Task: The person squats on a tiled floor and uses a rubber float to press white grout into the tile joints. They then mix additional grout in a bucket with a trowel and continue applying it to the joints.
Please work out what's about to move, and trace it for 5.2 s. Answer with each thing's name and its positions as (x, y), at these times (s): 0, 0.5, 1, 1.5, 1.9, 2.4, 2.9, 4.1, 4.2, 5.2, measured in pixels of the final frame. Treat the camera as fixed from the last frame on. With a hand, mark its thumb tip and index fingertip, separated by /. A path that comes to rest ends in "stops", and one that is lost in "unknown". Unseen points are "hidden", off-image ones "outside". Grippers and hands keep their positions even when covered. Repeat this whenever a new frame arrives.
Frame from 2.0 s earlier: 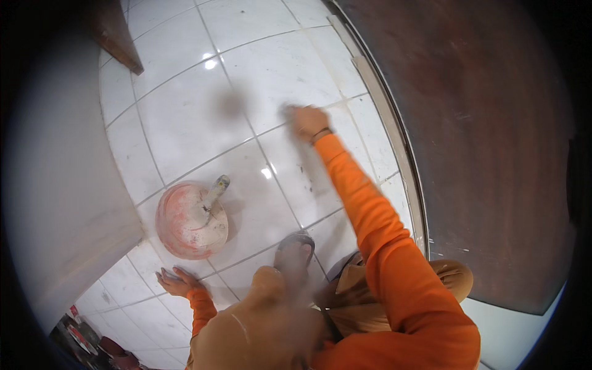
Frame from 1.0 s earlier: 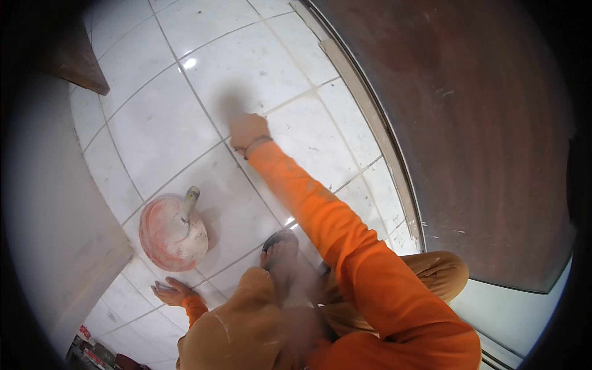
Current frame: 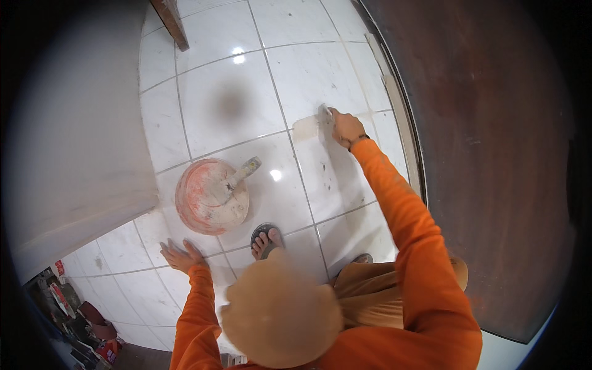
flat red and white grout float: (326, 113) (299, 143) (303, 125) (274, 148) (291, 139) (281, 110) (281, 126) (305, 110) (305, 99) (251, 39)
right hand: (332, 131)/(325, 112) (301, 155)/(291, 137) (302, 137)/(295, 120) (281, 157)/(266, 140) (299, 158)/(281, 142) (305, 114)/(285, 105) (301, 132)/(275, 128) (304, 112)/(303, 112) (301, 99)/(302, 100) (260, 42)/(248, 40)

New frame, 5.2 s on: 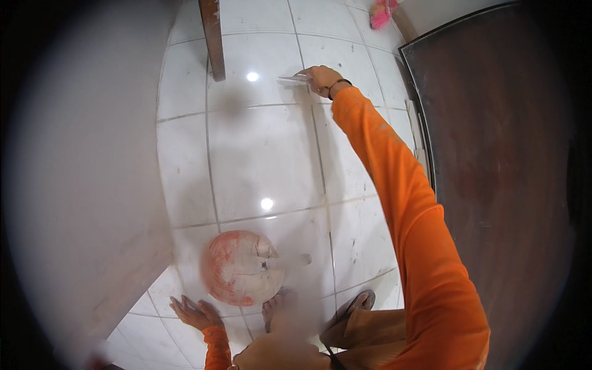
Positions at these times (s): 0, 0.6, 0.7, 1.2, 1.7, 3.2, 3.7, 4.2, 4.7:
flat red and white grout float: (296, 80) (314, 136) (314, 156) (297, 92) (299, 107) (294, 130) (308, 145) (315, 141) (326, 162)
right hand: (307, 87)/(292, 79) (326, 151)/(302, 142) (331, 166)/(310, 159) (315, 96)/(298, 88) (321, 108)/(296, 108) (306, 140)/(296, 129) (329, 150)/(309, 148) (327, 149)/(314, 141) (337, 178)/(322, 170)

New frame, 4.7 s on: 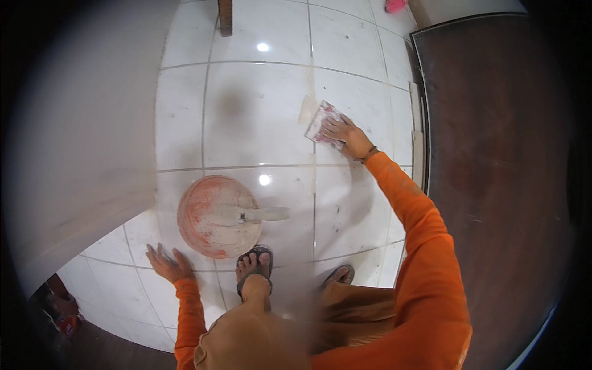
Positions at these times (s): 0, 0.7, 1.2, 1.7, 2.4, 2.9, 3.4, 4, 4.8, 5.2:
flat red and white grout float: (326, 125) (306, 78) (333, 151) (321, 139) (307, 75) (306, 138) (314, 76) (322, 100) (307, 135) (325, 149)
right hand: (335, 143)/(320, 132) (324, 83)/(305, 80) (348, 151)/(327, 139) (335, 154)/(315, 142) (320, 79)/(306, 73) (329, 147)/(309, 137) (328, 88)/(314, 76) (340, 110)/(322, 99) (329, 143)/(311, 134) (338, 154)/(325, 144)

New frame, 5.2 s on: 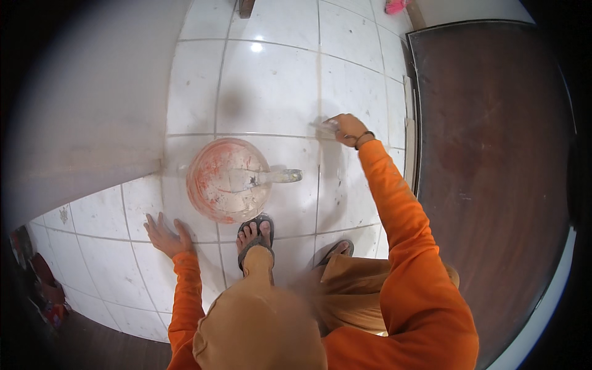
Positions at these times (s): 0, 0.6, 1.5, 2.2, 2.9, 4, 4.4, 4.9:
flat red and white grout float: (325, 127) (311, 122) (290, 156) (245, 130) (289, 94) (299, 129) (259, 128) (277, 154)
red grout bucket: (228, 180) (226, 182) (164, 217) stops
left hand: (174, 222)/(158, 215) (184, 219)/(178, 209) (184, 261)/(188, 258) (154, 248)/(162, 244) (349, 348)/(340, 324) (255, 368)/(263, 356) outside (216, 350)/(215, 324)
right hand: (337, 131)/(324, 123) (331, 137)/(317, 120) (278, 173)/(278, 152) (239, 143)/(238, 141) (295, 88)/(292, 80) (302, 142)/(301, 133) (257, 135)/(259, 126) (273, 174)/(268, 151)

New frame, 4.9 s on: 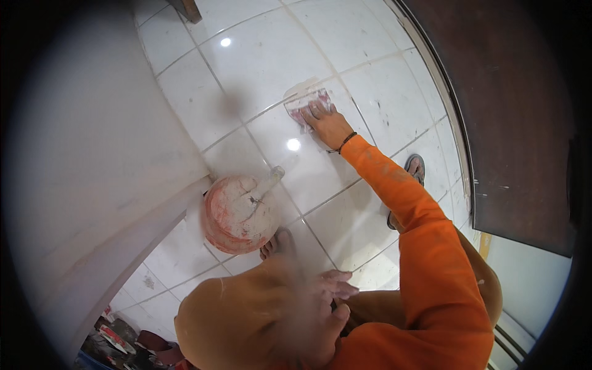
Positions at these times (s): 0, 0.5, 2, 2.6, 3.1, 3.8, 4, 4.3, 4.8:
flat red and white grout float: (309, 107) (288, 86) (249, 136) (284, 122) (242, 140) (292, 90) (236, 124) (239, 112) (268, 138)
left hand: (342, 309)/(331, 280) (359, 313)/(354, 289) (370, 323)/(369, 299) (369, 321)/(369, 301) (369, 320)/(370, 302) (372, 322)/(373, 304) (367, 322)/(367, 305) (372, 320)/(372, 305) (368, 311)/(371, 296)
right hand: (316, 126)/(299, 110) (297, 97)/(292, 90) (263, 144)/(250, 133) (301, 130)/(284, 114) (256, 145)/(237, 135) (290, 104)/(289, 96) (239, 144)/(236, 139) (250, 122)/(233, 111) (282, 153)/(267, 142)

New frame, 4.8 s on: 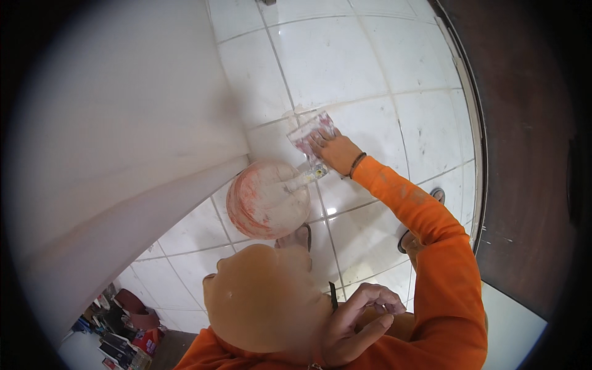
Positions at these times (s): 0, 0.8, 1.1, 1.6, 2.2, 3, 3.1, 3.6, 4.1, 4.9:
flat red and white grout float: (312, 134) (316, 135) (255, 220) (233, 221) (233, 227) (251, 227) (275, 242) (261, 230) (286, 188) (295, 122)
grout-covered trowel: (295, 184) (295, 184) (295, 184) (286, 191) (285, 221) (294, 218) (292, 218) (298, 199) (312, 223) (301, 202)
left hand: (387, 320)/(392, 307) outside/(153, 351) (248, 254)/(246, 234) (227, 234)/(226, 219) (239, 240)/(222, 216) (255, 247)/(239, 219) (272, 258)/(258, 229) (253, 250)/(246, 214) (280, 207)/(286, 189) (314, 256)/(314, 251)
right hand: (322, 153)/(309, 138) (337, 142)/(328, 132) (266, 236)/(260, 223) (303, 190)/(291, 178) (313, 235)/(292, 218) (317, 236)/(297, 220) (312, 235)/(293, 215) (322, 214)/(301, 203) (295, 226)/(295, 201) (300, 140)/(292, 121)

